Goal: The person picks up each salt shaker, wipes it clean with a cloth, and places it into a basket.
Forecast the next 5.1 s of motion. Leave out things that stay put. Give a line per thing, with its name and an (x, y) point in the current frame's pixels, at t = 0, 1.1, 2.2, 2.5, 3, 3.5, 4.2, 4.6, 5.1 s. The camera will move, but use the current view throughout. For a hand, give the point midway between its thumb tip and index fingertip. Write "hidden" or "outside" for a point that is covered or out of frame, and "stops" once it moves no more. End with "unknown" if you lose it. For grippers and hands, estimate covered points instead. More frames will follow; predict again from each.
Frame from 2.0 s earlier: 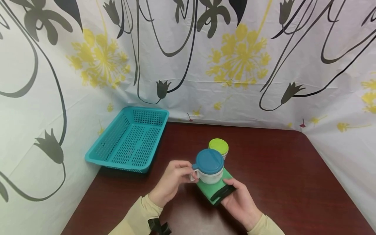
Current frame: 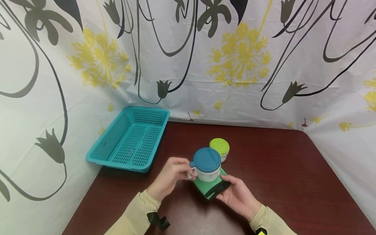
salt shaker with blue lid: (207, 164) (209, 165) (201, 156) (190, 146) (177, 135) (161, 119) (151, 111) (145, 110) (144, 116)
folded green cloth: (211, 185) (218, 183) (243, 174) (254, 172) (273, 173) (291, 177) (306, 179) (306, 179) (309, 177)
left hand: (195, 170) (196, 171) (187, 164) (178, 155) (163, 143) (147, 127) (137, 118) (133, 117) (135, 121)
right hand: (221, 172) (227, 170) (252, 175) (263, 173) (282, 172) (299, 175) (316, 177) (317, 176) (323, 176)

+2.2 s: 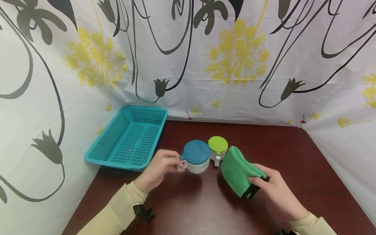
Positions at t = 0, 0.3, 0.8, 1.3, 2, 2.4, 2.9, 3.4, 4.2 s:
salt shaker with blue lid: (197, 156) (186, 146) (172, 135) (156, 119) (146, 111) (141, 110) (141, 116) (144, 121) (143, 123)
folded green cloth: (241, 172) (253, 170) (271, 170) (289, 174) (304, 176) (305, 176) (308, 174) (303, 172) (291, 169)
left hand: (185, 163) (176, 155) (161, 142) (145, 127) (135, 117) (131, 116) (133, 120) (135, 126) (131, 125)
right hand: (250, 173) (261, 171) (280, 169) (297, 172) (314, 174) (315, 173) (321, 173) (316, 173) (304, 171)

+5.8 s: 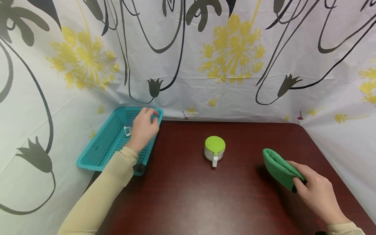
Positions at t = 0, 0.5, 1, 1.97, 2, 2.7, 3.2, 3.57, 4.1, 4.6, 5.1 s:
salt shaker with lime green lid: (214, 148) (214, 148) (214, 148) (214, 148) (214, 148) (214, 148) (214, 148) (215, 147) (214, 150) (215, 154) (216, 157)
folded green cloth: (282, 169) (282, 168) (281, 167) (274, 168) (274, 168) (273, 170) (271, 171) (271, 171) (270, 171) (266, 168) (260, 162)
left hand: (161, 117) (181, 129) (197, 145) (215, 159) (215, 159) (216, 160) (217, 159) (220, 158) (216, 160) (212, 163) (212, 166)
right hand: (295, 170) (295, 169) (293, 168) (286, 169) (286, 169) (286, 170) (285, 171) (283, 172) (283, 172) (279, 169) (274, 162)

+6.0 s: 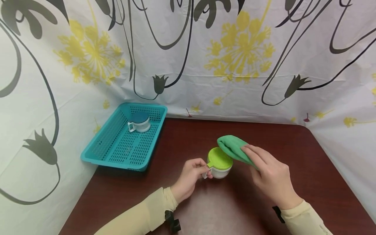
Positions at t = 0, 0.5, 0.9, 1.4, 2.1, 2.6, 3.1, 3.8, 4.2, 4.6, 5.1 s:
salt shaker with lime green lid: (220, 163) (219, 165) (218, 168) (219, 171) (222, 175) (219, 173) (219, 170) (221, 176) (220, 174) (219, 172) (220, 176)
folded green cloth: (236, 149) (229, 159) (228, 164) (227, 167) (228, 162) (232, 172) (234, 176) (226, 162) (227, 166) (234, 179) (232, 176)
left hand: (213, 171) (212, 172) (213, 175) (214, 177) (214, 180) (212, 178) (212, 177) (213, 181) (213, 179) (211, 178) (213, 180)
right hand: (253, 155) (237, 169) (234, 173) (232, 174) (236, 168) (237, 181) (238, 184) (231, 168) (232, 173) (237, 186) (236, 183)

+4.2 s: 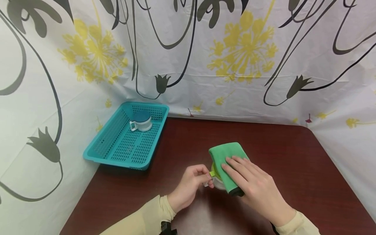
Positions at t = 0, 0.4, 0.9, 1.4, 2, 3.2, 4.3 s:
salt shaker with lime green lid: (222, 174) (221, 172) (222, 176) (224, 176) (224, 174) (225, 167) (223, 168)
folded green cloth: (230, 166) (236, 178) (235, 176) (238, 167) (243, 170) (228, 194) (229, 196)
right hand: (234, 172) (239, 186) (238, 183) (245, 172) (250, 171) (228, 200) (231, 197)

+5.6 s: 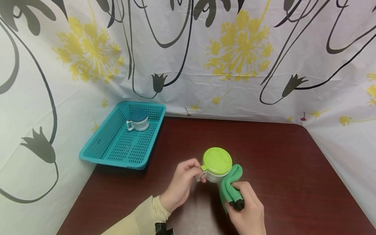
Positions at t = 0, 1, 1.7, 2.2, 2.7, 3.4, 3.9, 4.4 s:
salt shaker with lime green lid: (217, 164) (218, 167) (218, 167) (219, 166) (218, 169) (220, 174) (222, 174) (223, 176)
folded green cloth: (230, 186) (242, 174) (237, 170) (237, 174) (238, 174) (244, 165) (242, 171) (242, 184)
right hand: (232, 193) (246, 181) (241, 174) (242, 174) (241, 172) (249, 166) (246, 170) (244, 177)

